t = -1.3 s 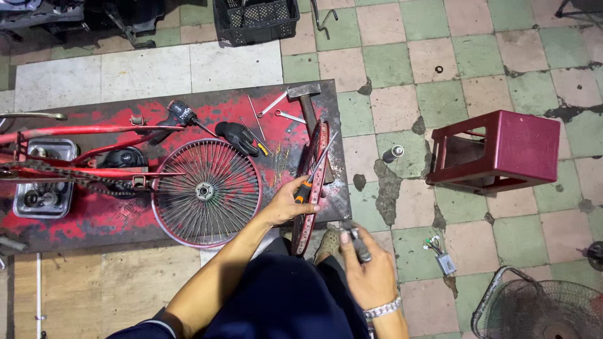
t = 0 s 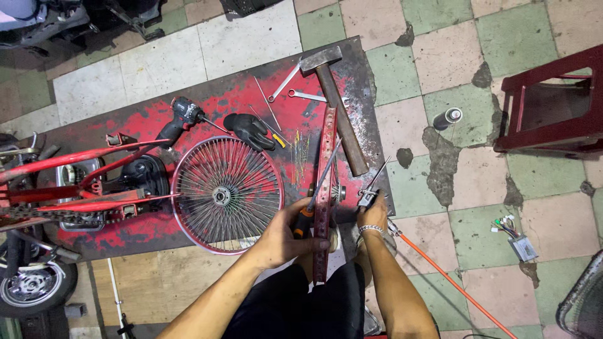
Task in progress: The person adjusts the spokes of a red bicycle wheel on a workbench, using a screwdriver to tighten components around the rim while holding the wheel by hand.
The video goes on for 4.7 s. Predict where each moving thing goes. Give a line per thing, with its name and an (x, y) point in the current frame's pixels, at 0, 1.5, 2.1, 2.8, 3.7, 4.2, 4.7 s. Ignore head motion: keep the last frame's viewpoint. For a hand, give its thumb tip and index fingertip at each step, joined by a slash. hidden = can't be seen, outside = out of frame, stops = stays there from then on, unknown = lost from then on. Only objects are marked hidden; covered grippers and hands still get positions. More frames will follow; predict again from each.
red spoked bicycle wheel: (324, 193) (316, 206) (321, 199) (316, 202) (316, 202) (317, 206) (316, 208)
orange and black screwdriver: (311, 205) (392, 278) (370, 302) (370, 307) (305, 300) (301, 289) (277, 307)
air blow gun with orange hose: (368, 196) (334, 231) stops
left hand: (326, 246)/(329, 206) (303, 223)/(318, 198) (322, 218)/(319, 185) (320, 221)/(323, 198) (322, 224)/(325, 198) stops
right hand: (363, 206)/(384, 188) (427, 332)/(434, 309) outside/(419, 331) outside/(420, 335) (302, 309)/(332, 321) (300, 306)/(325, 293) (293, 335)/(284, 306)

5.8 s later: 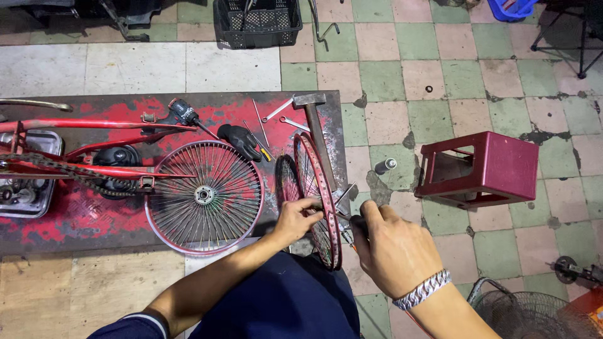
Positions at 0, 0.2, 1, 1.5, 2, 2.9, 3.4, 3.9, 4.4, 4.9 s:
orange and black screwdriver: (355, 222) (356, 222) (360, 224) (355, 202) (348, 200) (358, 204) (354, 204) (350, 204) (351, 204) (350, 198)
left hand: (321, 214)/(321, 204) (322, 215)/(323, 206) (320, 212)/(320, 205) (318, 209)/(317, 199) (320, 200)/(318, 193) (326, 205)/(325, 199) (323, 207)/(324, 200) (320, 210)/(323, 202) (320, 208)/(320, 199) (322, 201)/(317, 196)
right hand: (356, 231)/(370, 215) (358, 233)/(367, 215) (356, 231)/(362, 202) (332, 230)/(350, 219) (321, 222)/(329, 221) (333, 225)/(339, 222) (330, 228)/(337, 224) (325, 230)/(332, 225) (325, 228)/(334, 226) (326, 224)/(338, 224)

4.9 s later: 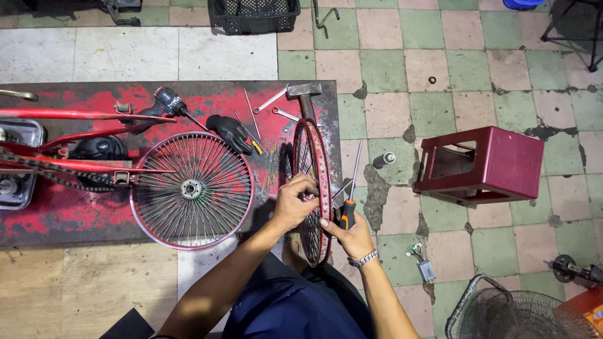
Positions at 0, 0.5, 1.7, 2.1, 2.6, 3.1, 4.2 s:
red spoked bicycle wheel: (313, 192) (309, 192) (322, 200) stops
orange and black screwdriver: (351, 196) (348, 196) (386, 258) (391, 266) (392, 264) (390, 262) (385, 247)
left hand: (320, 198)/(315, 193) (314, 200)/(315, 192) (320, 214)/(324, 205) (323, 218)/(325, 209) (324, 220)/(327, 210) (326, 220)/(327, 210) (330, 221)/(332, 212)
right hand: (324, 222)/(336, 222) (320, 222)/(332, 221) (396, 279)/(406, 258) (403, 287)/(416, 271) (402, 282)/(415, 267) (396, 279)/(409, 261) (385, 253)/(401, 249)

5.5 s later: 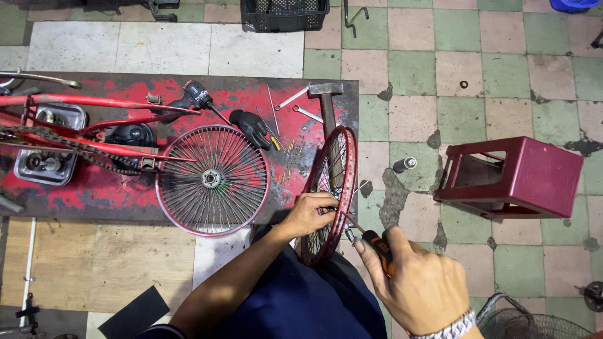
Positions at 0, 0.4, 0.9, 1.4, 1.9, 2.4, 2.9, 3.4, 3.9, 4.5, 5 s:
right hand: (366, 249)/(390, 247) (369, 258)/(385, 242) (364, 254)/(383, 224) (375, 254)/(385, 222) (372, 251)/(392, 232) (369, 262)/(388, 213) (376, 253)/(395, 223) (374, 252)/(393, 233) (376, 258)/(394, 208) (373, 260)/(389, 232) (372, 263)/(372, 227)

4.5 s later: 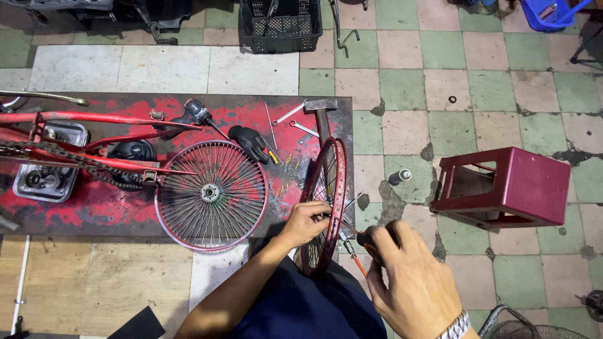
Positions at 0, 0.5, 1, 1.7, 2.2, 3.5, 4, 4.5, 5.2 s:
orange and black screwdriver: (366, 239) (363, 238) (351, 236) (360, 234) (363, 232) (329, 234) stops
left hand: (330, 219)/(332, 210) (329, 225)/(330, 202) (330, 225)/(331, 210) (332, 226)/(333, 212) (331, 225)/(333, 213) (319, 227)/(317, 216) (317, 226)/(314, 216) stops
right hand: (362, 261)/(376, 233) (361, 264)/(359, 230) (346, 252)/(361, 234) (360, 249)/(369, 218) (365, 247)/(371, 221) (311, 242)/(321, 221) (311, 241)/(323, 219) (311, 243)/(325, 216) (309, 236)/(322, 214)

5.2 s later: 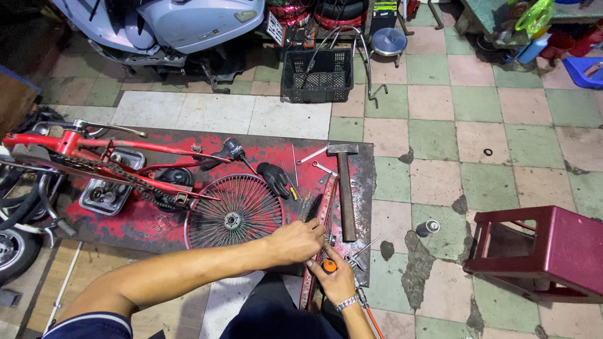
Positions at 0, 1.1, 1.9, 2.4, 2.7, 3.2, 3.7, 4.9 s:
orange and black screwdriver: (328, 265) (370, 275) (363, 271) (358, 268) (354, 264) (353, 262) (346, 258) (376, 262)
left hand: (313, 248)/(312, 239) (315, 243)/(317, 230) (327, 247)/(323, 240) (328, 247)/(323, 240) (331, 248)/(325, 242) (332, 250)/(330, 240) (334, 250)/(332, 240) (339, 249)/(334, 237)
right hand: (308, 263)/(325, 244) (374, 260)/(391, 254) (378, 273)/(386, 275) (367, 280)/(379, 272) (362, 277)/(373, 268) (363, 276)/(373, 267) (346, 276)/(360, 248) (391, 259)/(408, 265)

